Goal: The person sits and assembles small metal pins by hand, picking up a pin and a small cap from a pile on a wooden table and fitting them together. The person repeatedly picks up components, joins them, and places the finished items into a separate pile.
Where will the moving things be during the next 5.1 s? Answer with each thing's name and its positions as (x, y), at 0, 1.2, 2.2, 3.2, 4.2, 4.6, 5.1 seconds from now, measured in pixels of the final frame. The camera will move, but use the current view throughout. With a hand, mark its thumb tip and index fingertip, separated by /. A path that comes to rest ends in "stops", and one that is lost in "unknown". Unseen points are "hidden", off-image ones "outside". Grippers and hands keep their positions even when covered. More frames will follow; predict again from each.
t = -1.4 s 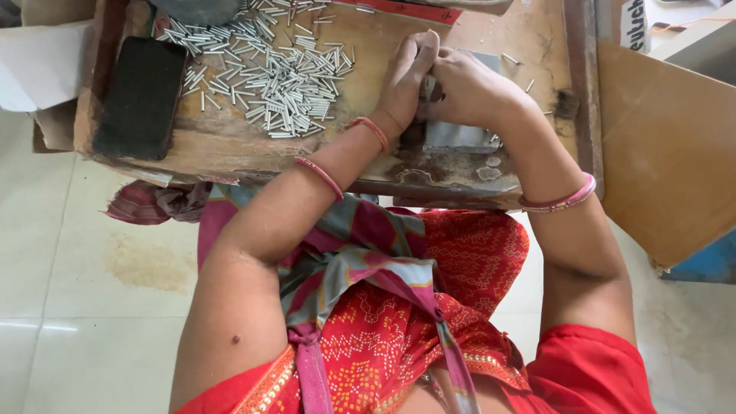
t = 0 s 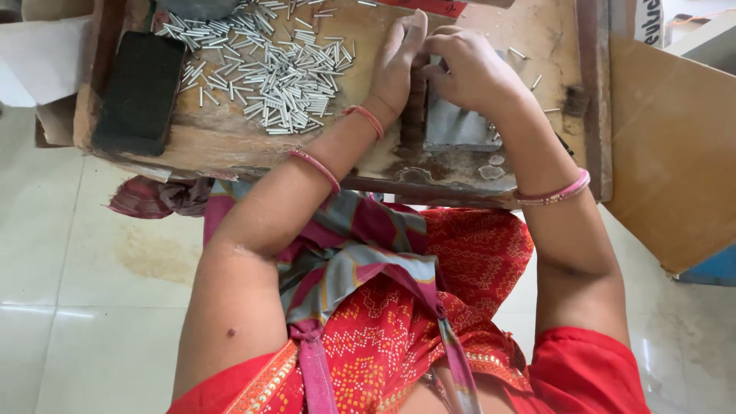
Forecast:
left hand: (418, 19)/(430, 23) (419, 52)/(412, 46) (423, 46)/(431, 39) (417, 88)/(414, 69) (388, 79)/(398, 63) (385, 75)/(393, 61) (396, 76)/(401, 62)
right hand: (428, 75)/(422, 57) (416, 147)/(415, 128) (418, 105)/(415, 96) outside outside (437, 88)/(438, 84) (442, 88)/(444, 90)

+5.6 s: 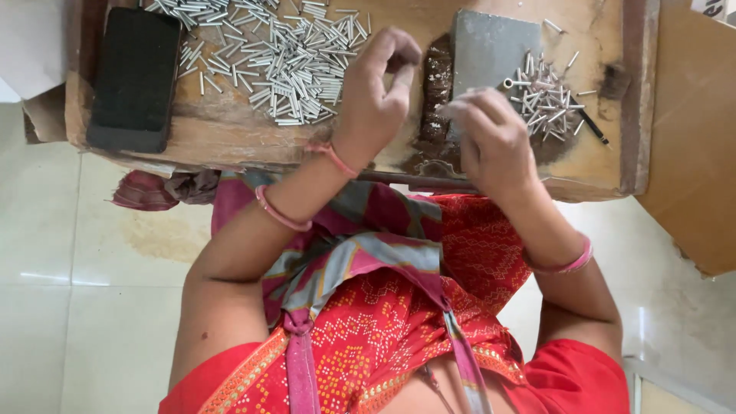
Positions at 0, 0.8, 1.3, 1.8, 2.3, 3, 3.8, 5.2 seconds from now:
brown bundle of bristles: (437, 90) (436, 74) (437, 74) (439, 75) (440, 76) (426, 98) hidden (427, 98)
left hand: (409, 69)/(412, 59) (476, 176)/(440, 87) (481, 128)/(441, 48) (484, 103)/(442, 41) (478, 200)/(444, 101) (463, 19)/(442, 11) (444, 43)/(442, 21) (416, 140)/(415, 130)
right hand: (460, 125)/(449, 110) (504, 148)/(509, 140) (504, 156)/(508, 148) (499, 161)/(504, 153) (505, 157)/(511, 149) (497, 156)/(502, 151) (423, 133)/(423, 112) (448, 144)/(451, 133)

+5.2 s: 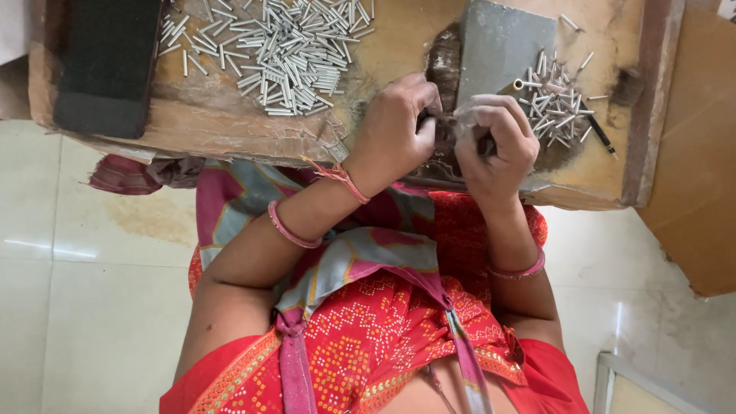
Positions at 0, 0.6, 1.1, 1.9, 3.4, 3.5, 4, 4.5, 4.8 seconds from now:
small tuft of brown bristles: hidden hidden (462, 182) (422, 131) (455, 153) (456, 147) (461, 153) (468, 159) (473, 171)
small silver metal tube: hidden hidden hidden hidden hidden hidden hidden (460, 150) (464, 168)
left hand: (429, 121)/(429, 111) (409, 119)/(418, 107) (455, 195)/(464, 185) (406, 131)/(405, 125) (377, 109)/(386, 85) (407, 130)/(424, 109) (456, 158)/(473, 143) (446, 176)/(467, 163) (457, 172)/(451, 164)
right hand: (464, 129)/(470, 118) (442, 180)/(446, 175) (468, 198)/(467, 189) (460, 138)/(465, 129) (457, 154)/(465, 151) (461, 149)/(468, 145) (479, 154)/(474, 153) (470, 173)/(476, 166) (482, 174)/(483, 169)

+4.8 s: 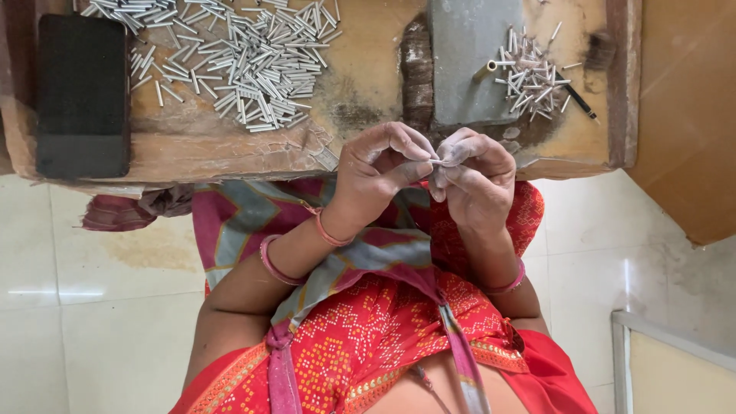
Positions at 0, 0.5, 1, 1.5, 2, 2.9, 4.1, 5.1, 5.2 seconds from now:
small silver metal tube: (435, 162) (435, 165) (439, 161) (440, 167) (449, 177) (485, 103) hidden hidden hidden
small tuft of brown bristles: hidden hidden hidden hidden hidden hidden hidden (419, 139) (382, 115)
left hand: (427, 167)/(420, 160) (429, 171)/(421, 164) (430, 167)/(419, 159) (437, 171)/(425, 171) (441, 175)/(428, 177) (421, 150)/(422, 126) (417, 113)/(424, 82) (409, 140)/(410, 139) (370, 116)/(370, 116)
right hand: (454, 165)/(453, 161) (447, 167)/(449, 166) (450, 169)/(457, 151) (448, 166)/(457, 163) (453, 172)/(461, 171) (499, 109)/(501, 109) (457, 119)/(459, 112) (447, 141)/(452, 136) (438, 132)/(443, 127)

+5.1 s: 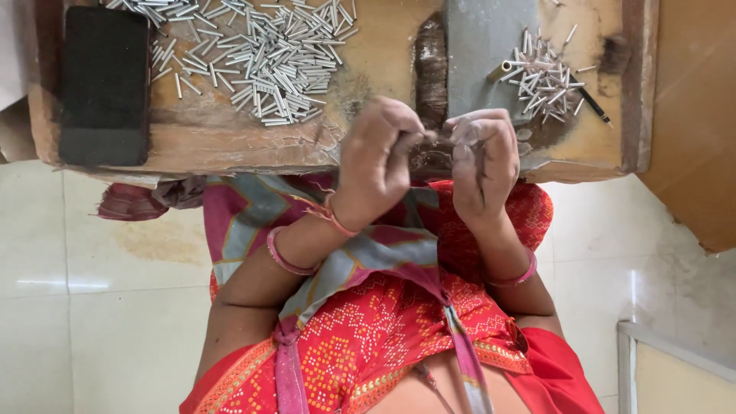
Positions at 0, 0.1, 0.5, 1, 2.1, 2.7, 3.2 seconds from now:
small tuft of brown bristles: (430, 138) (395, 114) (431, 144) (438, 150) hidden (457, 167) hidden
left hand: (420, 139)/(422, 137) (382, 114)/(382, 113) (428, 147)/(423, 147) (328, 121)/(324, 110) (433, 169)/(441, 147) (442, 171)/(434, 165) (443, 169)/(435, 164)
right hand: (459, 141)/(464, 136) (450, 131)/(454, 127) (432, 156)/(441, 142) (442, 151)/(448, 147) (455, 156)/(450, 147) (470, 171)/(472, 166) (460, 170)/(464, 167)

